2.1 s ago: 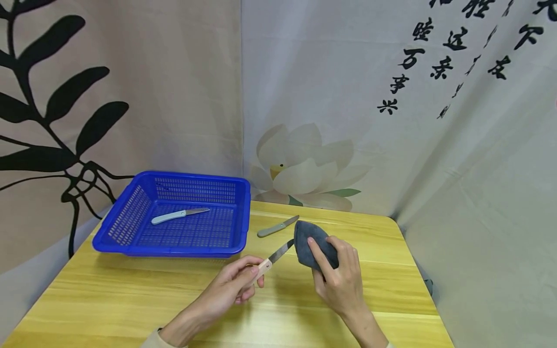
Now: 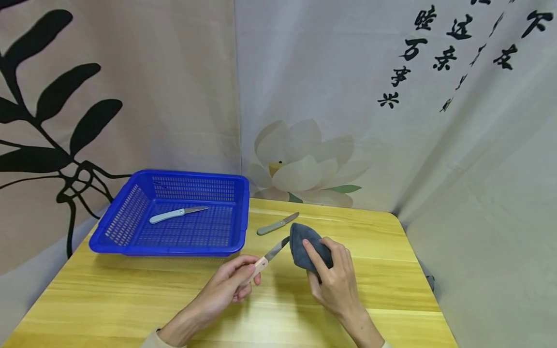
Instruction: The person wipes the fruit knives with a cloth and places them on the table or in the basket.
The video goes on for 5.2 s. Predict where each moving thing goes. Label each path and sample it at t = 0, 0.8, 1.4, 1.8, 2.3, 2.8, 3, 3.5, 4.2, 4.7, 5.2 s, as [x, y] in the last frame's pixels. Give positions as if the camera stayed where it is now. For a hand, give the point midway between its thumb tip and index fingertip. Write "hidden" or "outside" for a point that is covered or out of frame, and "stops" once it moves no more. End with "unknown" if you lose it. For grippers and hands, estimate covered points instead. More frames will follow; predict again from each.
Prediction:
pink-handled fruit knife: [262, 263] [229, 244] [201, 227] [195, 220] [190, 219] [196, 246] stops
dark gray cloth: [309, 246] [332, 249] [340, 259] [340, 264] [339, 267] [338, 268] [338, 268] [341, 269] [350, 271] stops
left hand: [255, 264] [221, 244] [195, 223] [188, 217] [183, 216] [183, 213] [191, 212] [222, 210] [280, 219] [293, 225] [285, 225]
right hand: [305, 252] [325, 253] [332, 261] [331, 266] [329, 268] [329, 269] [328, 270] [331, 270] [341, 271] stops

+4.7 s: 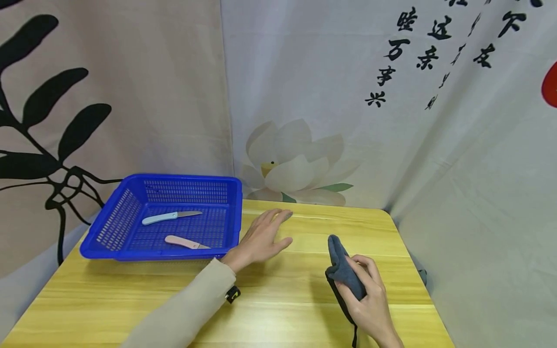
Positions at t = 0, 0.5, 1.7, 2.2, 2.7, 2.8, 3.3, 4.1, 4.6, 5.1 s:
green-handled fruit knife: [273, 224] [273, 224] [281, 229] [277, 241] [270, 254] [268, 255] [263, 260] [264, 274] [268, 269] [258, 272]
dark gray cloth: [344, 268] [341, 270] [344, 271] [342, 268] [334, 266] [331, 265] [313, 262] [290, 261] [300, 255] [312, 249]
left hand: [286, 225] [279, 225] [271, 232] [270, 241] [266, 253] [264, 255] [258, 260] [265, 269] [263, 270] [260, 269]
right hand: [335, 268] [332, 269] [334, 270] [332, 269] [323, 267] [321, 266] [302, 264] [285, 267] [295, 260] [307, 255]

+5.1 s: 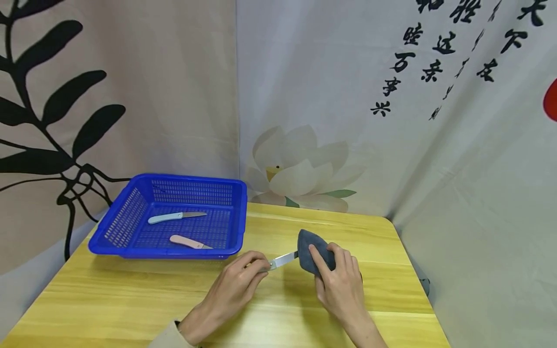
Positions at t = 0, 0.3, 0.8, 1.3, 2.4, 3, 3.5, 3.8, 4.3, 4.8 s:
dark gray cloth: [315, 252] [322, 250] [296, 261] [293, 264] [306, 254] [316, 249] [320, 248] [310, 254] stops
right hand: [310, 258] [316, 256] [291, 266] [289, 269] [302, 258] [312, 255] [314, 255] [305, 260] [301, 263] [306, 260]

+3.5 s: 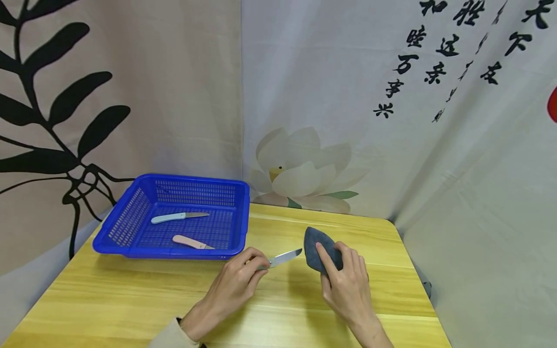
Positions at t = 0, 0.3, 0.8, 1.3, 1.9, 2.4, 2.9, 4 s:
dark gray cloth: [322, 249] [312, 255] [309, 259] [312, 256] [323, 250] [310, 258] [310, 257] [329, 250]
right hand: [317, 257] [307, 261] [303, 264] [308, 261] [318, 257] [306, 264] [305, 262] [323, 256]

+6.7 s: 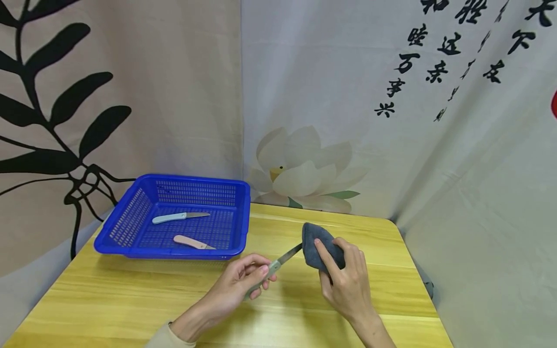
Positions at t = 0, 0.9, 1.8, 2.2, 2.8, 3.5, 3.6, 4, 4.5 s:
green-handled fruit knife: [274, 267] [269, 260] [273, 267] [274, 267] [271, 267] [274, 269] [272, 267] [263, 257] [266, 274]
dark gray cloth: [322, 246] [299, 260] [299, 258] [306, 255] [313, 248] [320, 250] [320, 250] [316, 251] [292, 266]
left hand: [267, 267] [262, 260] [267, 264] [267, 265] [265, 266] [266, 269] [265, 266] [256, 256] [265, 264]
right hand: [317, 252] [294, 264] [295, 262] [300, 259] [307, 255] [313, 255] [314, 256] [311, 257] [287, 269]

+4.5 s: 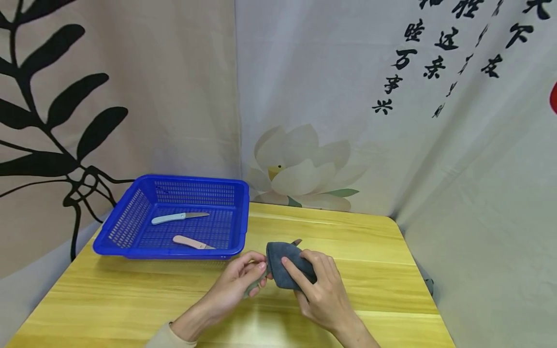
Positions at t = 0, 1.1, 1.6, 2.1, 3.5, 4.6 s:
green-handled fruit knife: [265, 274] [271, 269] [271, 270] [269, 261] [271, 263] [243, 243]
dark gray cloth: [290, 265] [307, 252] [316, 251] [322, 250] [305, 249] [332, 250]
left hand: [263, 263] [265, 268] [264, 269] [262, 262] [264, 262] [236, 244]
right hand: [285, 268] [303, 257] [309, 257] [315, 255] [301, 252] [326, 254]

